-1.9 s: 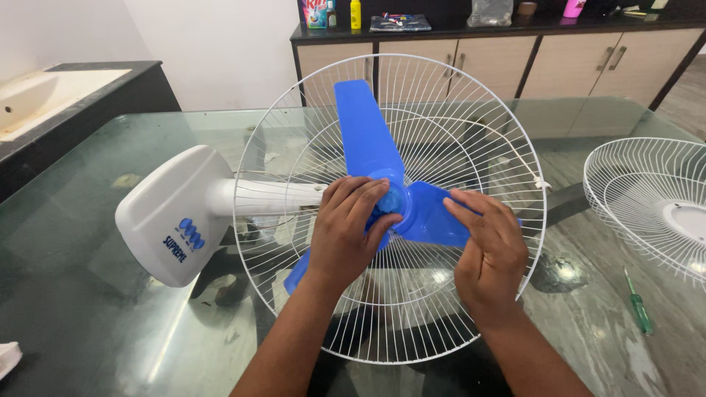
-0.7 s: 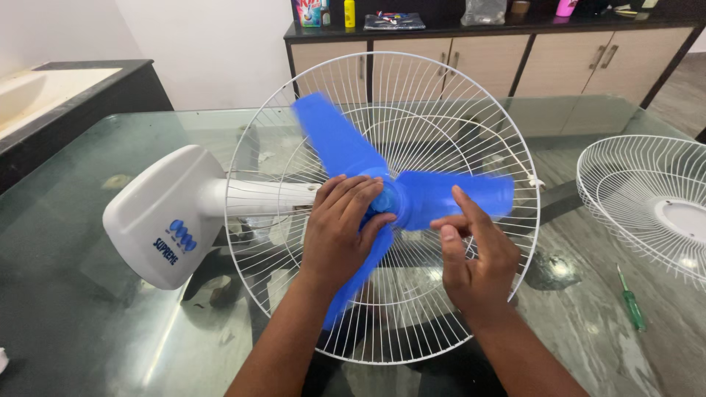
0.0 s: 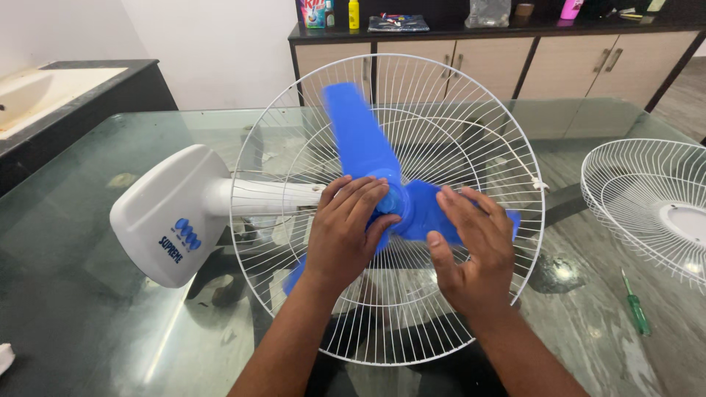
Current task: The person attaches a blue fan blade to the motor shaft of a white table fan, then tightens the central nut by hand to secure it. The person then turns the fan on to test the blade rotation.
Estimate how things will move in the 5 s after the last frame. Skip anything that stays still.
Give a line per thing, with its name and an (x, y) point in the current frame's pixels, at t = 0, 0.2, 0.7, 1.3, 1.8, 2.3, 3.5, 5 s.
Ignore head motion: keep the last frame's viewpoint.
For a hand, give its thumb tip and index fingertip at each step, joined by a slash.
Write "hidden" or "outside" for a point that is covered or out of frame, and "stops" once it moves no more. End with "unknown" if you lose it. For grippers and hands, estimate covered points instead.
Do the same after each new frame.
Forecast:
right hand: (433, 231)/(441, 196) (422, 234)/(437, 198) (414, 233)/(453, 178) (468, 225)/(462, 206) (430, 231)/(442, 192) (444, 234)/(447, 211) (452, 237)/(446, 220) (478, 236)/(460, 209)

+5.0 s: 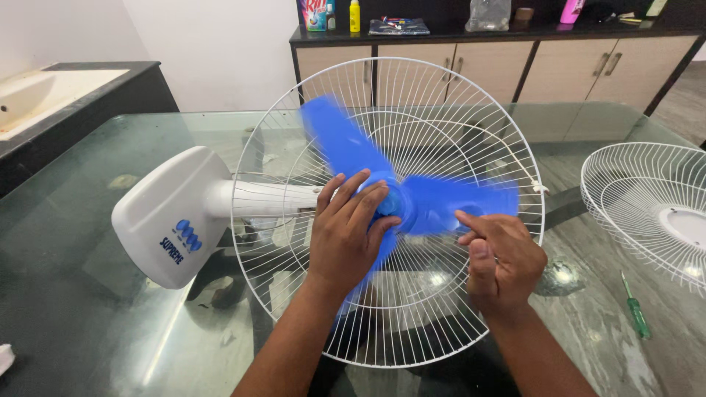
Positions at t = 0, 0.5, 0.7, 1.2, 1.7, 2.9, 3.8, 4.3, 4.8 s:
left hand: (398, 217)/(386, 189) (397, 217)/(385, 188) (398, 218)/(386, 188) (397, 219)/(385, 188) (395, 218)/(381, 182) (227, 180)/(262, 162) (237, 188)/(286, 167) (239, 190)/(286, 169) (244, 192)/(290, 169)
right hand: (478, 235)/(461, 208) (474, 230)/(450, 212) (475, 229)/(450, 210) (421, 231)/(443, 190) (419, 234)/(462, 184) (392, 233)/(376, 192) (383, 221)/(399, 195) (389, 227)/(384, 185) (391, 227)/(389, 194)

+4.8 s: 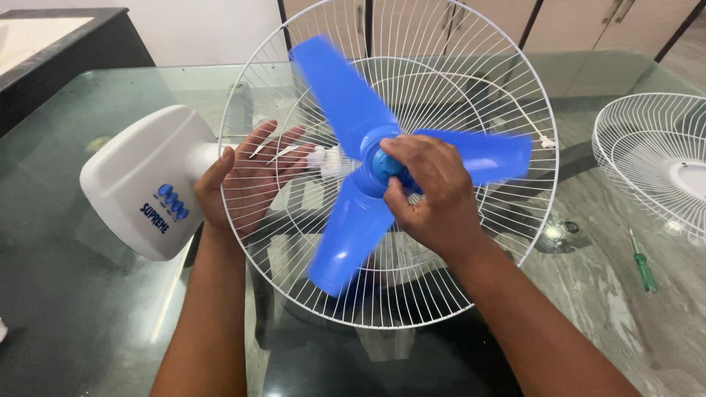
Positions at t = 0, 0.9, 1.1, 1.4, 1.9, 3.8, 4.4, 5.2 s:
white table fan with wire guard: (311, 163) (319, 166) (319, 166) (320, 167) (306, 164) (336, 82) (336, 100) (340, 102)
blue three-wing fan blade: (385, 165) (388, 160) (387, 159) (390, 161) (388, 162) hidden outside outside
blue central nut: (386, 162) (394, 157) (395, 157) (394, 161) outside stops
left hand: (225, 148)/(275, 122) (225, 148)/(277, 121) (228, 148)/(279, 119) (235, 147)/(282, 120) (223, 141)/(263, 155) (352, 198)/(359, 169) (230, 179)/(257, 180) (266, 183)/(200, 149)
right hand: (389, 182)/(387, 145) (381, 174)/(402, 127) (391, 177)/(399, 130) (399, 175)/(395, 134) (532, 188)/(566, 177) unknown

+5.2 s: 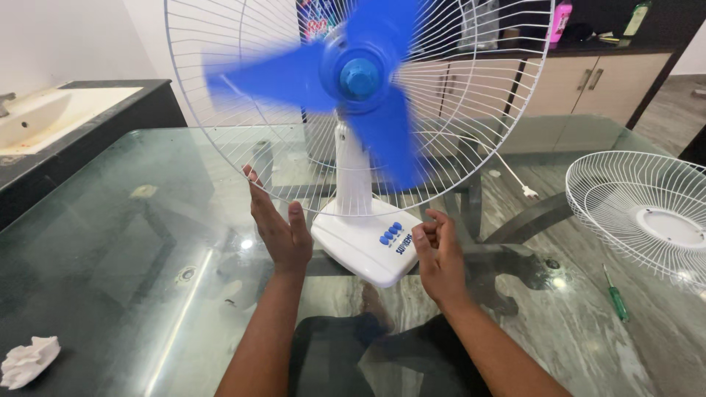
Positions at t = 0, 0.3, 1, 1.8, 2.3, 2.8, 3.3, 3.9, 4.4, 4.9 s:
white table fan with wire guard: (354, 143) (352, 142) (353, 134) (354, 138) (356, 141) (360, 137) (360, 137) (360, 137) (365, 128) (361, 135)
left hand: (294, 203)/(248, 177) (297, 202)/(242, 178) (300, 204)/(241, 179) (301, 205)/(246, 181) (306, 207)/(249, 184) (272, 210)/(228, 190) (321, 219)/(277, 175) (323, 215)/(285, 174) (308, 227)/(264, 185) (296, 221)/(250, 187)
right hand: (419, 232)/(429, 213) (419, 232)/(430, 210) (420, 234)/(431, 211) (418, 235)/(429, 212) (416, 237)/(427, 215) (424, 241)/(436, 212) (415, 243)/(439, 207) (349, 135)/(413, 58) (443, 189)/(411, 212) (491, 185)/(459, 188)

